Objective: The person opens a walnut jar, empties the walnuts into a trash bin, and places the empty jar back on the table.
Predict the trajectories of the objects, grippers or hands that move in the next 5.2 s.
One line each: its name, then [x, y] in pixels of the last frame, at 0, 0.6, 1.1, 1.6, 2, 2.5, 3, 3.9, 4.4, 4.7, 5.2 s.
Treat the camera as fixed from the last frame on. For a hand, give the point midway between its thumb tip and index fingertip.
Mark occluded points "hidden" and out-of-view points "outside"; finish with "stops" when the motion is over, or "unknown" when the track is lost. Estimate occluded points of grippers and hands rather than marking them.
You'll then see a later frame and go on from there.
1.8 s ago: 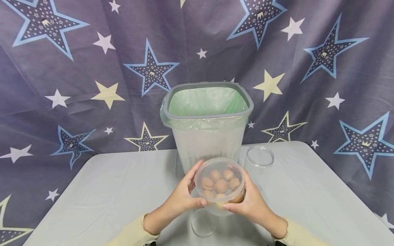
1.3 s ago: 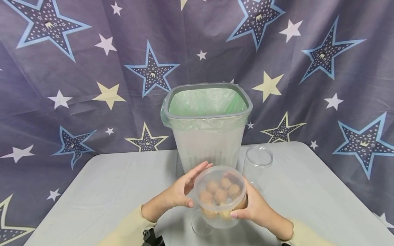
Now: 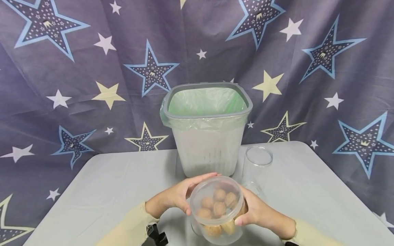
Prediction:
clear plastic jar: [217, 210] [222, 201] [222, 193] [222, 187] [224, 187] [221, 204] [216, 214] [214, 216] [217, 214] [218, 210] [218, 202]
large translucent round jar lid: [217, 200] [220, 194] [221, 188] [221, 183] [223, 182] [220, 193] [215, 205] [213, 210] [216, 207] [217, 203] [217, 195]
bunch of walnuts: [219, 211] [223, 200] [224, 193] [223, 187] [225, 188] [222, 204] [217, 216] [215, 220] [217, 215] [218, 211] [218, 202]
left hand: [200, 189] [203, 186] [203, 183] [204, 179] [201, 176] [201, 180] [200, 189] [198, 196] [198, 193] [199, 191] [199, 187]
right hand: [222, 196] [225, 194] [225, 189] [224, 185] [226, 185] [226, 192] [223, 201] [220, 204] [223, 201] [223, 199] [222, 195]

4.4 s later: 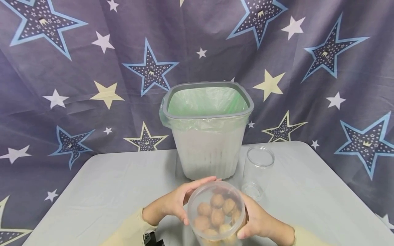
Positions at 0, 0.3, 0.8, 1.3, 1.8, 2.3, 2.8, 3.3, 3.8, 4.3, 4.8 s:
clear plastic jar: [217, 217] [218, 213] [218, 205] [218, 196] [219, 193] [218, 190] [225, 191] [225, 198] [220, 216] [219, 223] [219, 224]
large translucent round jar lid: [217, 210] [217, 206] [217, 197] [217, 189] [217, 186] [216, 184] [224, 182] [224, 189] [219, 207] [219, 221] [219, 223]
bunch of walnuts: [217, 218] [219, 214] [218, 204] [219, 196] [219, 193] [219, 190] [226, 191] [226, 198] [220, 218] [220, 228] [221, 229]
left hand: [199, 196] [199, 194] [199, 189] [200, 183] [202, 184] [200, 185] [201, 187] [197, 180] [197, 193] [199, 206] [200, 211]
right hand: [223, 204] [224, 201] [223, 197] [221, 191] [220, 190] [218, 188] [227, 188] [229, 191] [226, 201] unknown

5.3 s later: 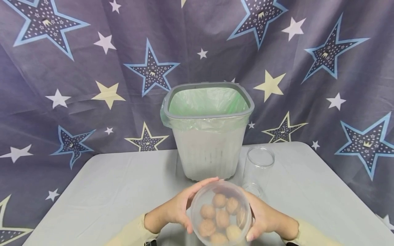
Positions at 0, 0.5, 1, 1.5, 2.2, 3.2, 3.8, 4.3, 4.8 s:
clear plastic jar: [221, 216] [219, 203] [220, 187] [222, 183] [224, 192] [216, 219] [215, 220] [216, 215] [219, 208]
large translucent round jar lid: [221, 215] [218, 196] [217, 182] [219, 178] [222, 183] [215, 211] [214, 213] [216, 206] [217, 198]
bunch of walnuts: [222, 219] [220, 202] [223, 189] [224, 186] [225, 193] [217, 223] [216, 224] [217, 218] [219, 207]
left hand: [201, 199] [199, 188] [200, 180] [200, 180] [195, 172] [199, 195] [198, 199] [199, 193] [200, 187]
right hand: [228, 205] [223, 194] [221, 185] [222, 181] [228, 184] [224, 205] [221, 207] [221, 200] [222, 196]

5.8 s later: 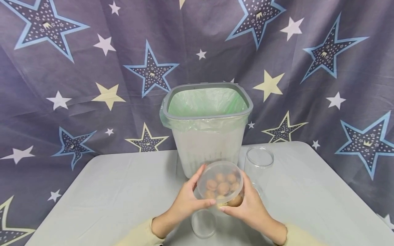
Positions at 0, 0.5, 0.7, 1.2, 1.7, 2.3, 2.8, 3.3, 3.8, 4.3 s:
clear plastic jar: [222, 187] [223, 185] [224, 185] [222, 198] [218, 213] [216, 218] [217, 214] [220, 205] [222, 195] [222, 195]
large translucent round jar lid: [220, 181] [221, 180] [223, 180] [221, 190] [217, 207] [214, 216] [216, 208] [218, 198] [220, 191] [219, 191]
bunch of walnuts: [223, 189] [225, 187] [226, 187] [224, 198] [219, 214] [218, 221] [219, 215] [223, 203] [225, 196] [226, 197]
left hand: [206, 180] [207, 181] [205, 180] [200, 182] [198, 189] [197, 200] [199, 198] [202, 192] [204, 187] [205, 188]
right hand: [223, 186] [224, 185] [225, 184] [227, 193] [223, 203] [221, 209] [222, 203] [223, 199] [224, 193] [223, 194]

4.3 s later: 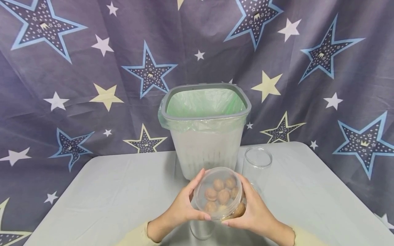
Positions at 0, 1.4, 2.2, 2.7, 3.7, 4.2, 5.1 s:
clear plastic jar: [220, 196] [227, 198] [225, 201] [225, 201] [233, 190] [240, 175] [254, 133]
large translucent round jar lid: [218, 192] [182, 190] [166, 190] [167, 192] stops
bunch of walnuts: [224, 197] [228, 199] [227, 202] [226, 201] [234, 191] [241, 176] [253, 135]
left hand: [203, 189] [172, 189] [157, 187] [157, 188] [157, 183] [156, 158] [157, 111]
right hand: [222, 195] [227, 197] [226, 199] [227, 199] [234, 189] [242, 173] [257, 128]

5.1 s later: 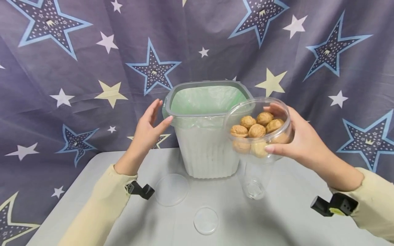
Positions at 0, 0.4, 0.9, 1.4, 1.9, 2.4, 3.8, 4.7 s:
clear plastic jar: [258, 131] [255, 104] [248, 78] [236, 72] [229, 80] stops
bunch of walnuts: [257, 133] [254, 108] [248, 82] [239, 77] [232, 81] [230, 84] [228, 88] [228, 90]
left hand: [162, 108] [169, 97] [174, 94] [174, 96] [173, 96] [174, 98] [176, 97] [178, 97]
right hand: [261, 126] [259, 99] [250, 75] [237, 73] [228, 81] stops

